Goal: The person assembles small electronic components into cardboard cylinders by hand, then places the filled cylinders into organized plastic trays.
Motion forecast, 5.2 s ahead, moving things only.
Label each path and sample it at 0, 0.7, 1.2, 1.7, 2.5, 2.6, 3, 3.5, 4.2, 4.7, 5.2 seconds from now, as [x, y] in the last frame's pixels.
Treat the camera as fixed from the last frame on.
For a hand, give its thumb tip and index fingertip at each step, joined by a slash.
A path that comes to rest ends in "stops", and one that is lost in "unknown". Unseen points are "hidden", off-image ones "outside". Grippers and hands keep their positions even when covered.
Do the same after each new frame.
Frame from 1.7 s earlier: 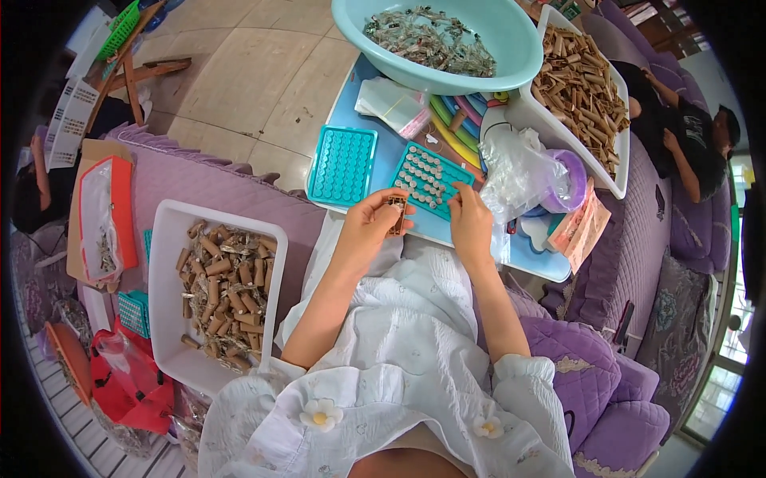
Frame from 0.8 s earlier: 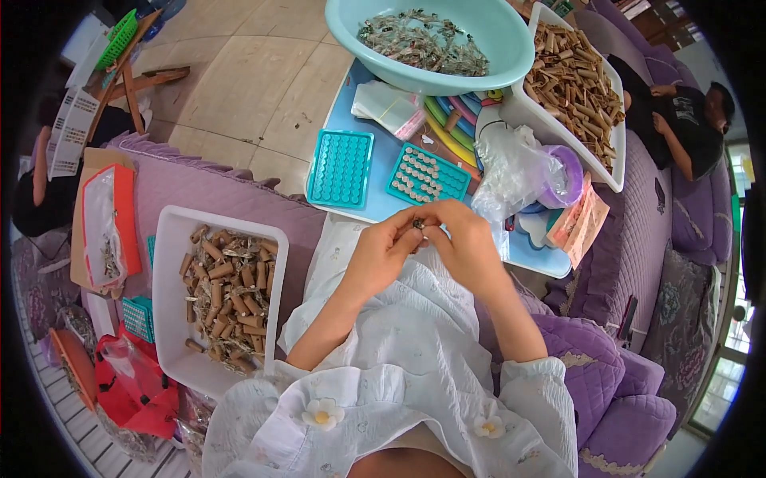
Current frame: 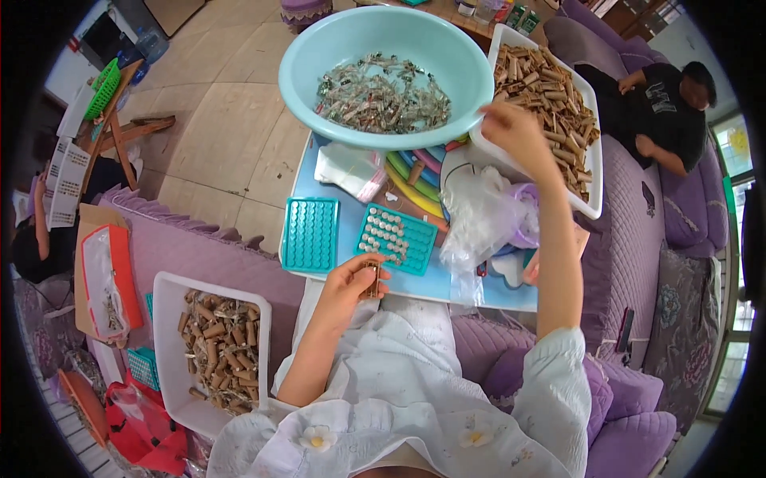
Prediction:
brown cylinder casing with electronics: [371, 280] [376, 274] [365, 260] [355, 298] [371, 319] [371, 316] [376, 237] [369, 129] [425, 222] [407, 205] [415, 245]
brown half-cylinder cover: hidden hidden hidden [372, 295] [373, 322] [374, 318] [379, 238] [369, 131] [426, 222] [409, 206] [417, 245]
left hand: [376, 270]/[385, 261] [379, 268]/[382, 251] [350, 258]/[355, 230] [358, 315]/[350, 275] [368, 343]/[379, 302] [355, 328]/[384, 297] [342, 216]/[369, 205] [367, 96]/[398, 95] [414, 210]/[427, 197] [390, 191]/[413, 182] [394, 222]/[426, 210]
right hand: [489, 130]/[486, 117] [539, 85]/[539, 77] [547, 188]/[551, 181] [381, 309]/[387, 294] [375, 330]/[381, 312] [369, 327]/[379, 309] [484, 263]/[486, 257] [527, 214]/[525, 207] [561, 224]/[558, 219] [564, 208]/[560, 201] [457, 235]/[458, 224]

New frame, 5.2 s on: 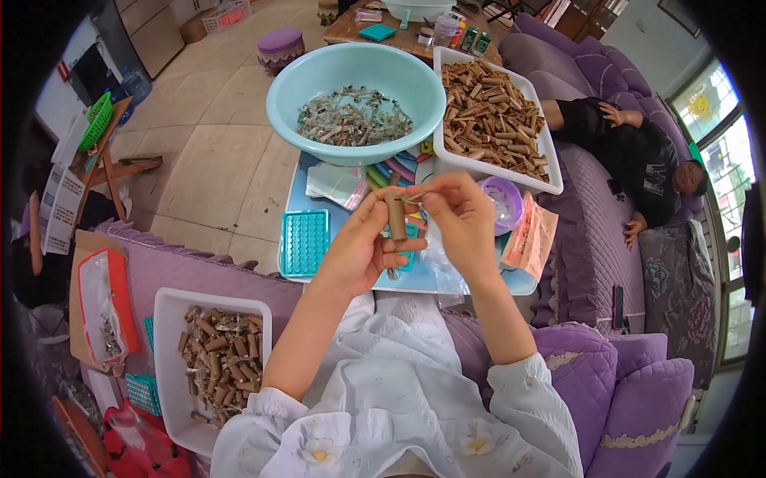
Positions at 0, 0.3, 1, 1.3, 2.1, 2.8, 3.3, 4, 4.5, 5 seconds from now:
brown cylinder casing with electronics: [396, 217] [384, 237] [379, 251] [366, 275] hidden hidden hidden hidden hidden hidden
brown half-cylinder cover: [397, 217] [386, 237] [380, 251] hidden hidden hidden hidden hidden hidden hidden
brown half-cylinder casing: hidden hidden hidden hidden hidden hidden [491, 116] [476, 78] [440, 120] [491, 198]
small wired LED component: hidden hidden hidden hidden hidden hidden [349, 79] [388, 74] [405, 137] hidden
left hand: [376, 199]/[401, 190] [367, 218]/[390, 207] [367, 239]/[383, 226] [364, 267]/[372, 257] [309, 170]/[310, 160] [357, 102]/[350, 97] [354, 64]/[356, 68] [382, 59]/[387, 59] [397, 126]/[390, 133] [114, 292]/[112, 290]
right hand: [427, 198]/[427, 190] [404, 217]/[403, 211] [391, 238]/[388, 232] [378, 272]/[373, 263] [482, 102]/[482, 97] [459, 102]/[462, 103] [489, 106]/[492, 107] [465, 81]/[457, 81] [443, 121]/[423, 124] [493, 200]/[485, 190]

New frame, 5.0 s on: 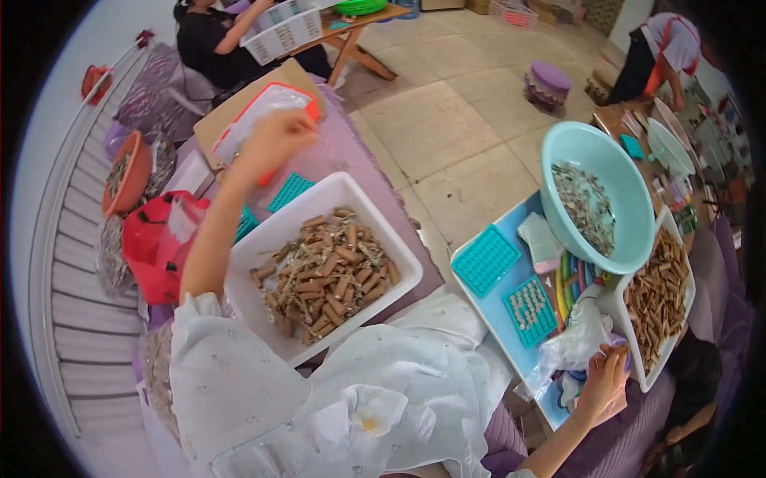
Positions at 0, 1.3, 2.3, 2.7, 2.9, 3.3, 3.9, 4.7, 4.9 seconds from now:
brown half-cylinder casing: [618, 351] [616, 365] [608, 379] [604, 385] [604, 384] [603, 385] [603, 383] [615, 341] [597, 336]
small wired LED component: hidden hidden hidden hidden hidden hidden [613, 154] [604, 307] [587, 325]
left hand: [320, 138]/[317, 135] [585, 190]/[584, 185] [624, 152]/[621, 157] [617, 164]/[614, 166] [592, 180]/[591, 176] [578, 181]/[578, 180] [605, 160]/[605, 157] [604, 303]/[609, 298] [588, 329]/[593, 319]
right hand: [618, 354]/[619, 342] [614, 366]/[613, 362] unknown

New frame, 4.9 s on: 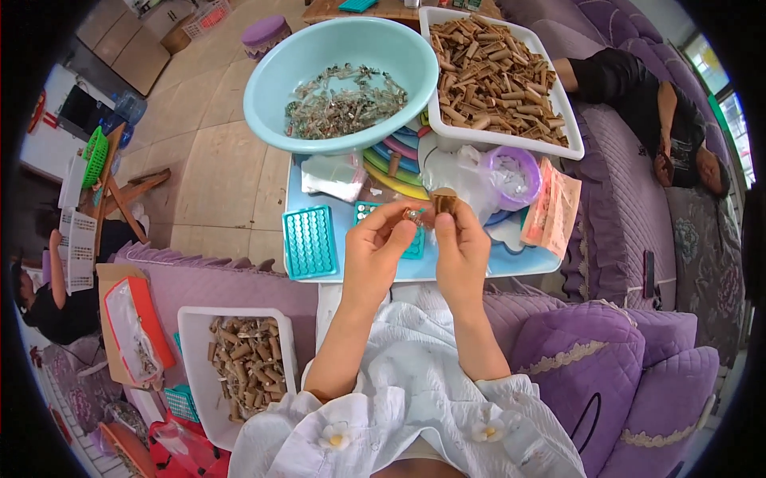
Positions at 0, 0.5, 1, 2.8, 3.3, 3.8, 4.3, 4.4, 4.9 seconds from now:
brown half-cylinder casing: [444, 204] [406, 236] [400, 247] [357, 252] [328, 242] [335, 254] [356, 272] [358, 274] [351, 279]
small wired LED component: [412, 216] [401, 244] [391, 249] [350, 248] [321, 237] [329, 248] [348, 262] [350, 263] [349, 270]
left hand: [413, 221]/[415, 200] [398, 249]/[388, 233] [386, 255]/[378, 244] [351, 254]/[349, 229] [327, 241]/[322, 220] [331, 252]/[329, 233] [353, 270]/[353, 248] [352, 270]/[355, 250] [346, 272]/[356, 258]
right hand: [440, 214]/[435, 198] [409, 249]/[402, 231] [400, 259]/[395, 241] [379, 257]/[371, 232] [394, 209]/[388, 193] [401, 229]/[399, 216] [359, 263]/[353, 259] [365, 265]/[354, 261] [408, 239]/[406, 229]

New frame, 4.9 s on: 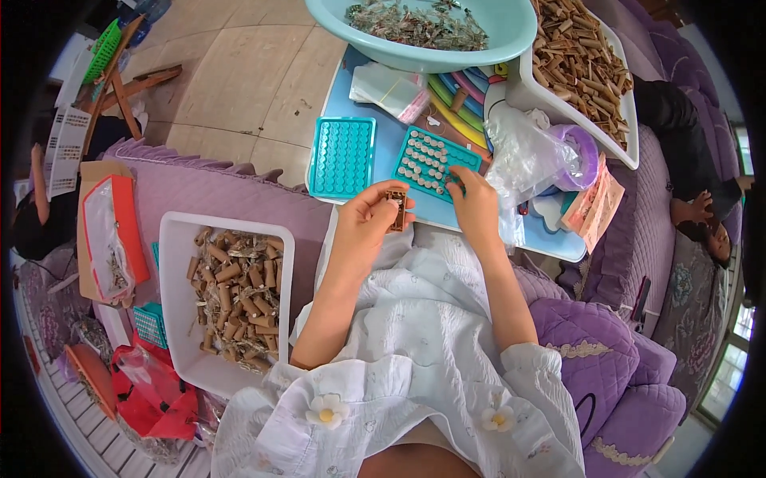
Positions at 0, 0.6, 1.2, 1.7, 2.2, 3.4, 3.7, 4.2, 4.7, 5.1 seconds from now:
brown half-cylinder casing: [395, 210] [407, 217] [384, 207] [395, 211] [409, 216] [436, 186] [429, 180] [438, 182] [444, 185] [445, 199]
small wired LED component: [395, 200] [406, 204] [384, 196] [396, 200] [409, 205] [436, 173] [426, 168] [434, 173] [438, 176] [440, 193]
brown half-cylinder cover: hidden hidden hidden hidden hidden hidden hidden [591, 92] [533, 147] [482, 200]
left hand: [392, 201]/[406, 187] [405, 212]/[412, 195] [382, 200]/[393, 187] [393, 204]/[404, 189] [411, 213]/[418, 197] [438, 174]/[443, 165] [429, 169]/[428, 151] [426, 175]/[434, 150] [429, 183]/[433, 153] [440, 208]/[434, 170]
right hand: [455, 183]/[455, 171] [422, 210]/[428, 201] [455, 189]/[456, 175] [455, 185]/[453, 171] [426, 210]/[426, 200] [561, 91]/[561, 92] [570, 84]/[574, 85] [589, 97]/[592, 86] [542, 148]/[529, 131] [485, 219]/[495, 184]

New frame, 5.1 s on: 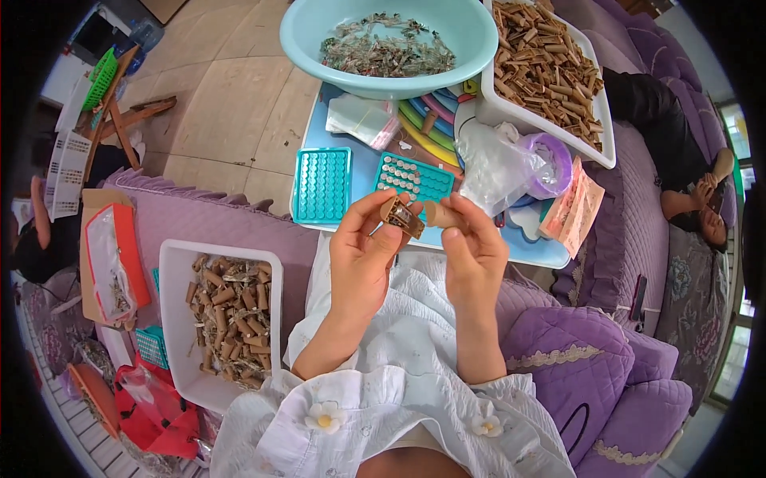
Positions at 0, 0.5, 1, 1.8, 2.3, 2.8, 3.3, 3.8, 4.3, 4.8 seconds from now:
brown half-cylinder casing: [402, 217] [411, 229] [404, 252] [360, 208] [383, 216] [406, 218] [422, 219] [432, 235] [418, 251] hidden
brown half-cylinder cover: [440, 215] [423, 229] [410, 249] [363, 207] [385, 215] [409, 217] [424, 219] [434, 235] [420, 251] hidden
left hand: [396, 226]/[392, 192] [419, 249]/[407, 212] [394, 256]/[414, 218] [343, 202]/[366, 193] [361, 199]/[396, 197] [392, 211]/[407, 190] [397, 205]/[425, 198] [409, 214]/[441, 211] [413, 226]/[431, 222] [201, 303]/[198, 299]
right hand: [445, 233]/[452, 199] [420, 250]/[434, 222] [403, 264]/[423, 247] [551, 165]/[550, 156] [553, 160]/[551, 151] [559, 155]/[558, 151] [554, 156]/[552, 156] [452, 216]/[451, 209] [433, 239]/[428, 233] [579, 121]/[578, 121]

